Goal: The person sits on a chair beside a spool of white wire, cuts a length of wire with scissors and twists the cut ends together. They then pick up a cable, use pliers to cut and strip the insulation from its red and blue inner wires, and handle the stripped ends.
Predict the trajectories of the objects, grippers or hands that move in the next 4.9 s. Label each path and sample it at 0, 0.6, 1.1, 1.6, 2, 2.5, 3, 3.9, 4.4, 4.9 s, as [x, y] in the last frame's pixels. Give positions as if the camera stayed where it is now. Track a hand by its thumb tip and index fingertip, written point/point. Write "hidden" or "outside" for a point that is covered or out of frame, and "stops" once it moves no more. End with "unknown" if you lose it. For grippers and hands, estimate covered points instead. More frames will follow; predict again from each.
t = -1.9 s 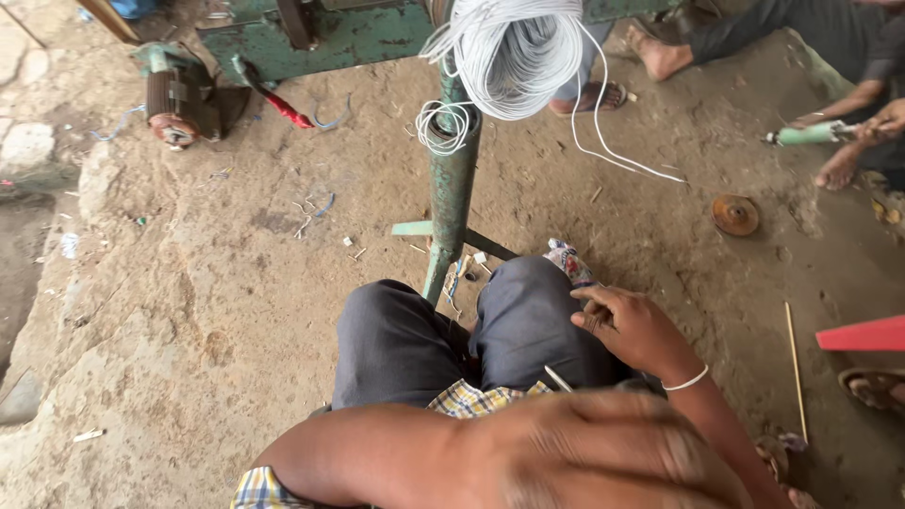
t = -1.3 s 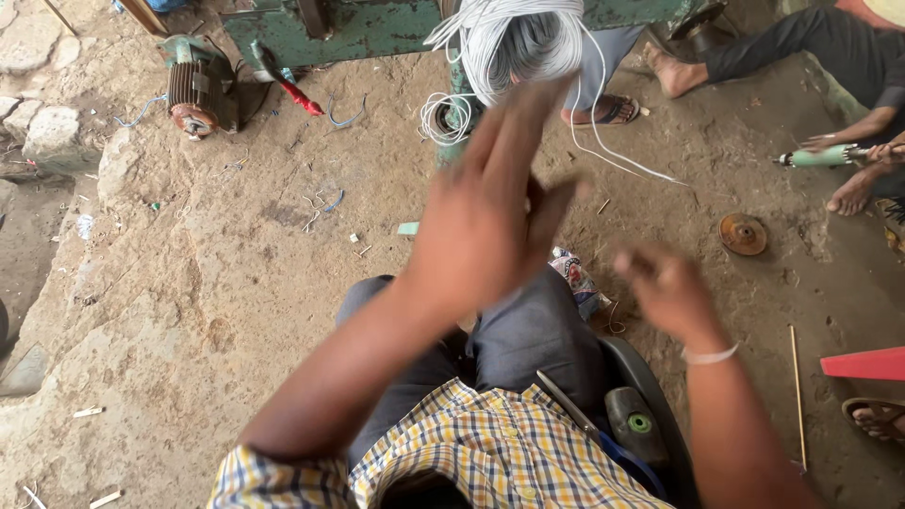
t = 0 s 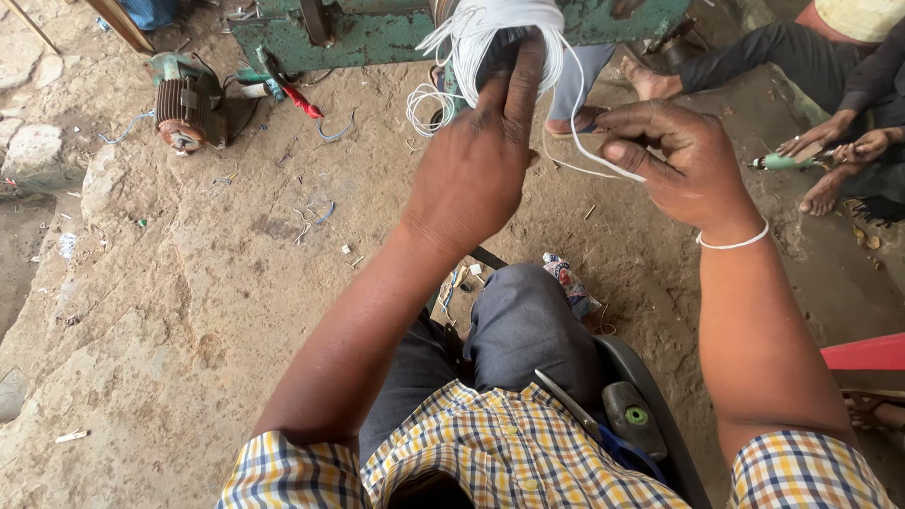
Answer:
long white wire lead: [577, 141] [571, 140] [617, 103] [577, 84] [577, 77] [575, 87] [574, 78] [574, 69] [570, 87] [589, 84]
thin white wire lead: [547, 153] [541, 143] [538, 131] [539, 107] [537, 105] [543, 98] [550, 90] [549, 85] [547, 103] [566, 100]
left hand: [524, 147]/[522, 44] [552, 242]/[561, 218] [504, 172]/[507, 147] [487, 151]/[487, 120] [491, 149]/[490, 118] [476, 131]/[480, 112] [472, 127]/[475, 112] [463, 135]/[475, 128] [495, 193]/[494, 184] [463, 220]/[464, 212]
right hand: [608, 151]/[607, 127] [633, 161]/[641, 121] [635, 142]/[640, 111] [503, 155]/[515, 139] [503, 159]/[511, 139] [499, 156]/[516, 132] [499, 144]/[512, 133] [502, 144]/[511, 137] [520, 180]/[538, 155] [523, 242]/[525, 240]

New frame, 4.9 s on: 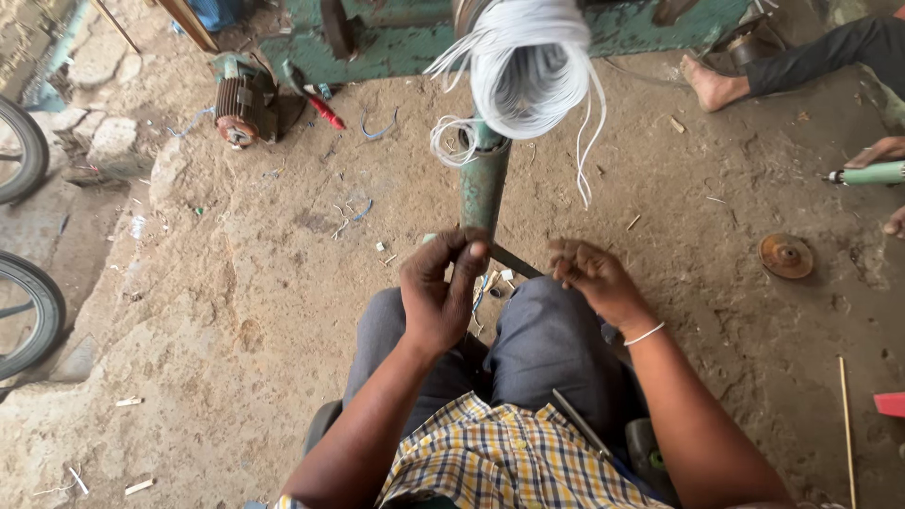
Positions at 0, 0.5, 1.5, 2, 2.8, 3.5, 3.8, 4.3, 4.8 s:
thin white wire lead: [580, 139] [580, 139] [580, 139] [580, 139] [647, 121] [620, 54] [618, 67] [607, 99] [612, 63]
left hand: [485, 245]/[488, 237] [601, 152]/[534, 45] [580, 121]/[566, 36] [585, 199]/[574, 145] [594, 151]/[544, 73] [590, 149]/[536, 97] [583, 150]/[530, 69] [580, 150]/[538, 60] [580, 132]/[554, 55]
right hand: [557, 265]/[560, 263] [554, 273]/[553, 252] [567, 256]/[567, 240] [670, 160]/[663, 156] [637, 61]/[631, 53] [632, 64]/[632, 48] [624, 77]/[625, 61] [610, 106]/[615, 100] [621, 81]/[623, 82]

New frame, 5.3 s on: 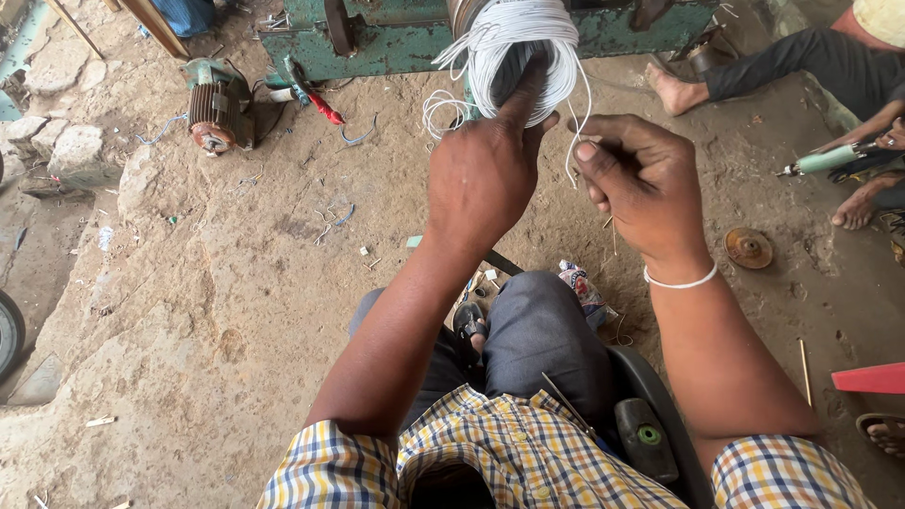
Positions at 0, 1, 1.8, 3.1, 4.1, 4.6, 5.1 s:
long white wire lead: [585, 116] [585, 116] [585, 116] [565, 118] [589, 109] [586, 102] [587, 100]
thin white wire lead: [574, 119] [633, 171] [633, 171] [543, 131] [564, 119] stops
left hand: [550, 122]/[537, 53] [564, 117]/[553, 74] [560, 122]/[550, 63] [529, 243]/[524, 219] [514, 192]/[509, 163] [509, 184]/[508, 156] [494, 174]/[498, 156]

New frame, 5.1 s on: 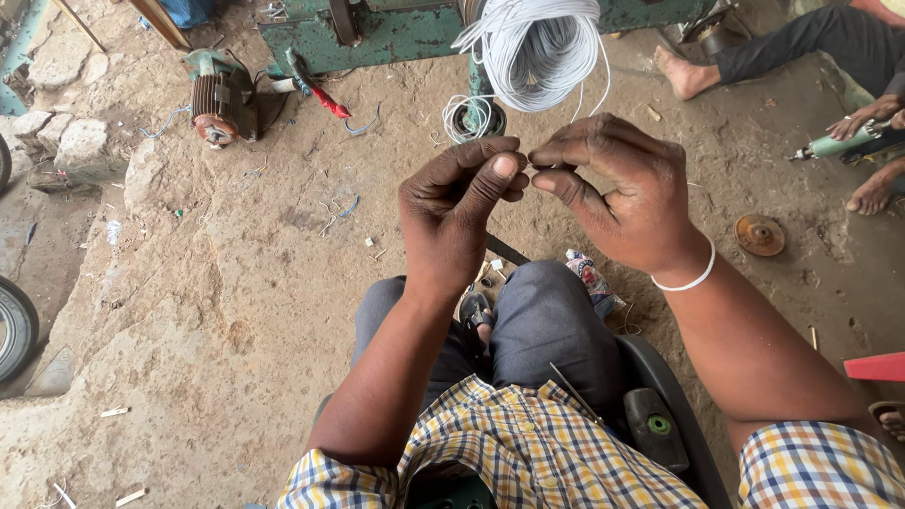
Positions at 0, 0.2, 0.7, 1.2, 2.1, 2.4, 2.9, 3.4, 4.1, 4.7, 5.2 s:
long white wire lead: [607, 88] [607, 92] [604, 90] [597, 94] [604, 93] [605, 93] [604, 92] [605, 91] [607, 85] [613, 116] [613, 116]
thin white wire lead: [578, 105] [581, 106] [581, 100] [583, 101] [591, 98] [591, 97] [593, 96] [592, 95] [596, 91] [604, 136] [604, 136]
left hand: [505, 164]/[510, 145] [505, 167]/[510, 148] [500, 168]/[501, 146] [483, 174]/[488, 166] [503, 180]/[488, 176] [503, 179]/[489, 174] [500, 176]/[486, 171] [501, 176]/[486, 172] [504, 177]/[490, 169] [433, 230]/[430, 226] [463, 264]/[460, 259]
right hand: [533, 180]/[542, 157] [532, 179]/[544, 159] [534, 166]/[544, 159] [528, 174]/[538, 162] [531, 176]/[542, 160] [531, 175]/[542, 160] [529, 174]/[540, 159] [529, 176]/[541, 158] [547, 173]/[569, 139] [615, 231]/[641, 207] [595, 235]/[602, 217]

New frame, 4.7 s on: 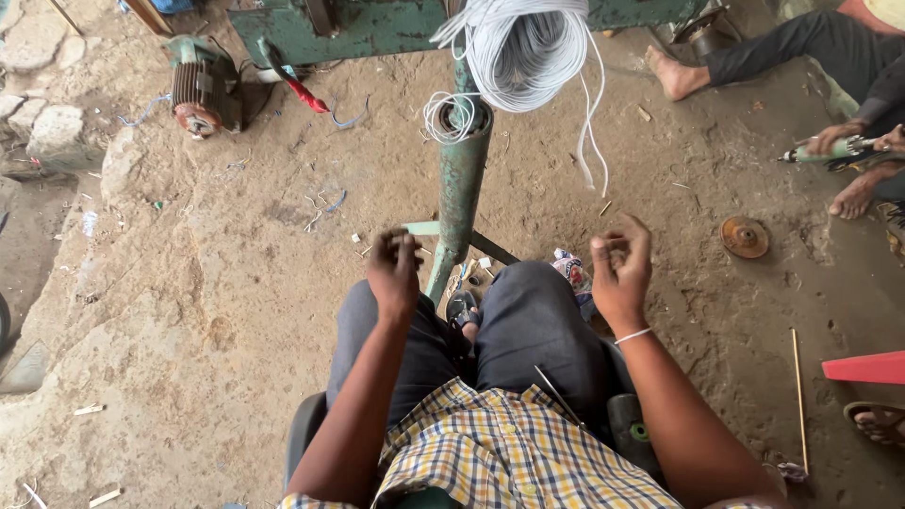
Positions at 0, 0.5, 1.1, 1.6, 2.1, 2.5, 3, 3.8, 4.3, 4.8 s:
blue-handled scissors: [571, 410] [571, 410] [571, 410] [571, 410] [571, 410] [571, 410] [571, 410] [494, 314] [602, 302] [608, 187]
black mobile phone with green ring: [631, 430] [631, 430] [631, 430] [631, 430] [631, 430] [631, 430] [631, 430] [634, 482] hidden hidden
left hand: [413, 231]/[411, 227] [444, 265]/[441, 260] [448, 268]/[445, 264] [450, 271]/[447, 265] [380, 255]/[380, 244] [411, 261]/[411, 253] [468, 345]/[487, 320] [421, 300]/[442, 289] [527, 278]/[550, 269] [530, 205]/[548, 196]
right hand: [596, 236]/[622, 212] [577, 239]/[584, 221] [571, 246]/[577, 232] [562, 250]/[564, 237] [608, 261]/[609, 252] [635, 403]/[633, 394] outside/[661, 469] outside/[607, 480] [600, 367]/[593, 321] [629, 230]/[580, 239]

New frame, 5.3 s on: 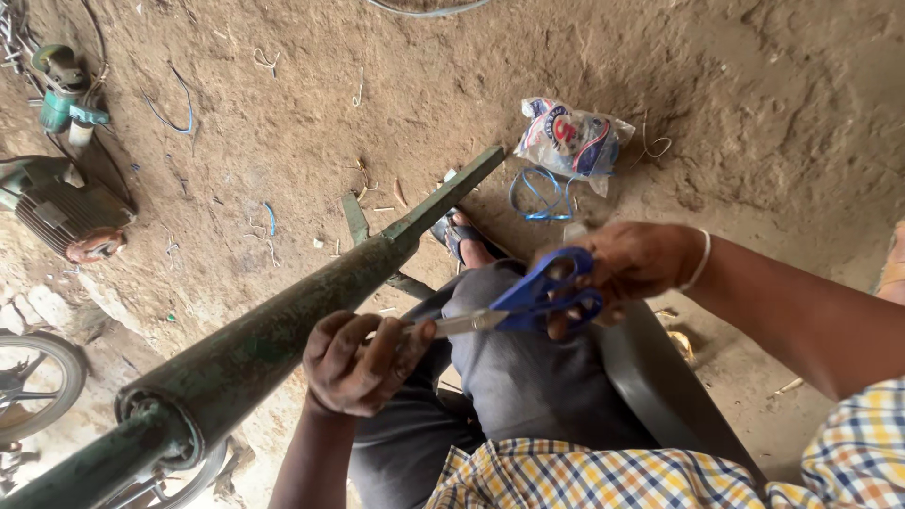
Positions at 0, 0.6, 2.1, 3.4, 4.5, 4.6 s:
blue-handled scissors: [506, 311] [491, 299] [563, 57] [651, 217] [798, 434] [885, 462]
grey cable: [424, 11] [424, 11] [424, 11] [424, 11] [639, 209] [653, 198]
left hand: [426, 328]/[432, 322] [428, 317]/[441, 310] [383, 418]/[367, 399] [387, 417]/[366, 399] [535, 382]/[538, 366] [527, 405]/[535, 397]
right hand: [581, 265]/[540, 285] [554, 311]/[512, 304] [550, 68]/[582, 69] [646, 248]/[657, 235] [754, 423]/[703, 410] [810, 455]/[748, 419]

